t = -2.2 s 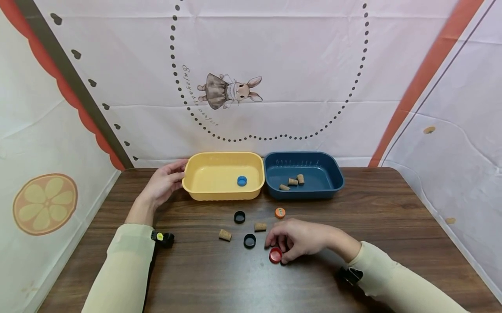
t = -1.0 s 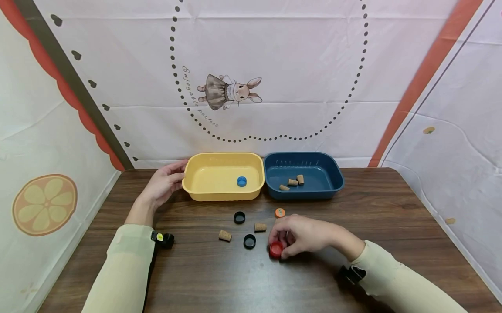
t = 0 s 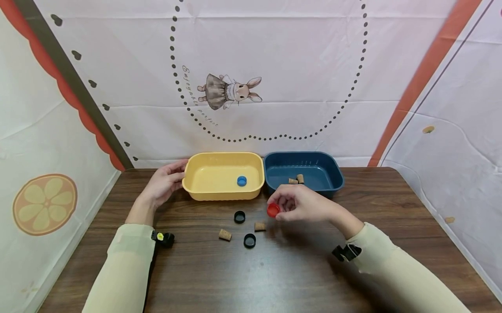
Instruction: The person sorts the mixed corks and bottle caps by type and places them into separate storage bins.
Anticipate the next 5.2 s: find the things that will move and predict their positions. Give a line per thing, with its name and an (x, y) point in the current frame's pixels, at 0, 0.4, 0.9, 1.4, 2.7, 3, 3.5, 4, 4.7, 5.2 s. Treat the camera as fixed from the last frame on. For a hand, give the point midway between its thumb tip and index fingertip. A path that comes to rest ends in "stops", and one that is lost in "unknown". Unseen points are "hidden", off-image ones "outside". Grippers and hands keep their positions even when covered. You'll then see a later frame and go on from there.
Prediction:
red bottle cap: (273, 210) (269, 198) (262, 183) (257, 173) (251, 184) stops
right hand: (270, 213) (266, 200) (258, 184) (253, 175) (258, 173) (263, 179) (271, 195) (277, 206) (278, 214) (277, 219)

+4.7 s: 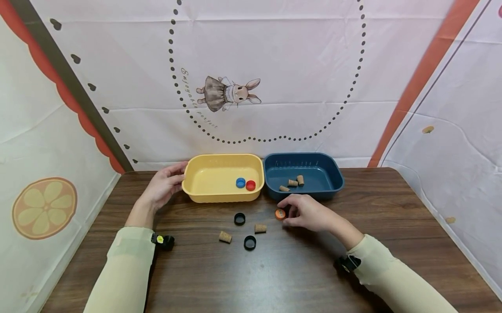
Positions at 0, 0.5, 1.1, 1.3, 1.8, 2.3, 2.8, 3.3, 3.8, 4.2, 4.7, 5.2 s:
orange bottle cap: (280, 214) (279, 217) (280, 221) (280, 221) (282, 218) (280, 209) (275, 200) (267, 188) (255, 181) (244, 179) (235, 178) (240, 190)
right hand: (278, 216) (277, 221) (277, 224) (277, 224) (278, 222) (276, 212) (272, 202) (262, 189) (250, 183) (240, 181) (230, 179) (231, 179)

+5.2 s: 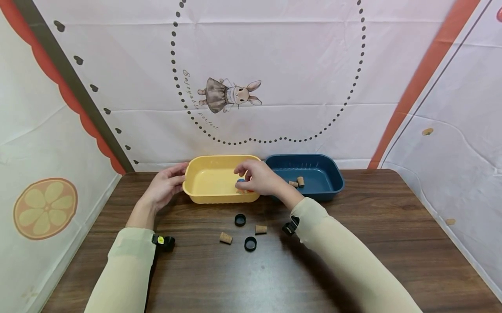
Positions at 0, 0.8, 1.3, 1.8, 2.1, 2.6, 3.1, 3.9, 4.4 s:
tan cork: (261, 230) (261, 230) (261, 230) (261, 230) (261, 230) (261, 230) (261, 229) (267, 214) (275, 200)
right hand: (232, 179) (245, 193) (253, 208) (257, 220) (257, 225) (256, 230) (257, 231) (265, 215) (274, 201)

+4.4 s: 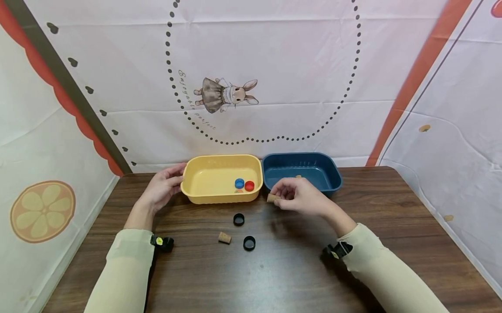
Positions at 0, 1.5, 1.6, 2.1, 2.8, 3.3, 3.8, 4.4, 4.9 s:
tan cork: (273, 199) (312, 168) (311, 168) hidden hidden (321, 173) stops
right hand: (271, 200) (309, 168) (310, 168) (310, 167) (299, 172) (278, 195) (258, 219) (247, 233) (246, 242)

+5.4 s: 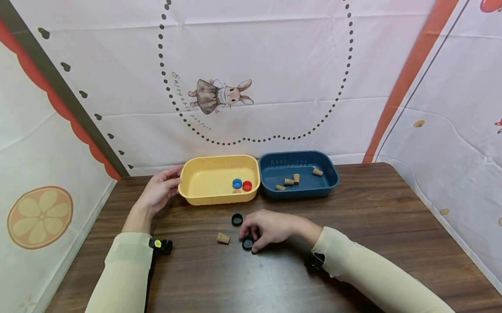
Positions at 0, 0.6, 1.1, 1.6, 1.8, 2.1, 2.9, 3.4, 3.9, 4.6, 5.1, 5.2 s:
black bottle cap: (248, 243) (248, 235) (249, 216) (249, 200) (248, 192) (246, 184) (244, 165) (247, 177) stops
right hand: (243, 245) (244, 238) (245, 220) (245, 203) (243, 195) (241, 187) (239, 168) (241, 162) (239, 169) (234, 195) (235, 213) (235, 214)

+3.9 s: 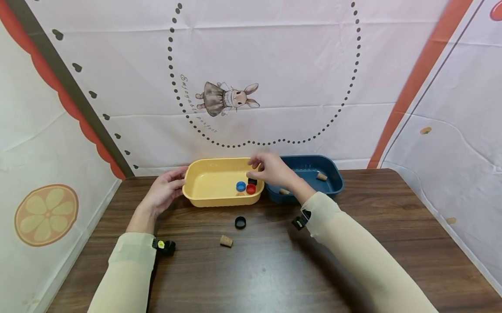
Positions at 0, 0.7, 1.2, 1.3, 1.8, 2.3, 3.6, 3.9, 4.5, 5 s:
black bottle cap: (240, 222) (240, 222) (240, 222) (240, 222) (240, 222) (240, 222) (241, 219) (242, 212) (241, 196) (237, 184)
right hand: (244, 171) (238, 198) (239, 215) (240, 217) (237, 222) (235, 225) (237, 221) (238, 213) (236, 198) (232, 187)

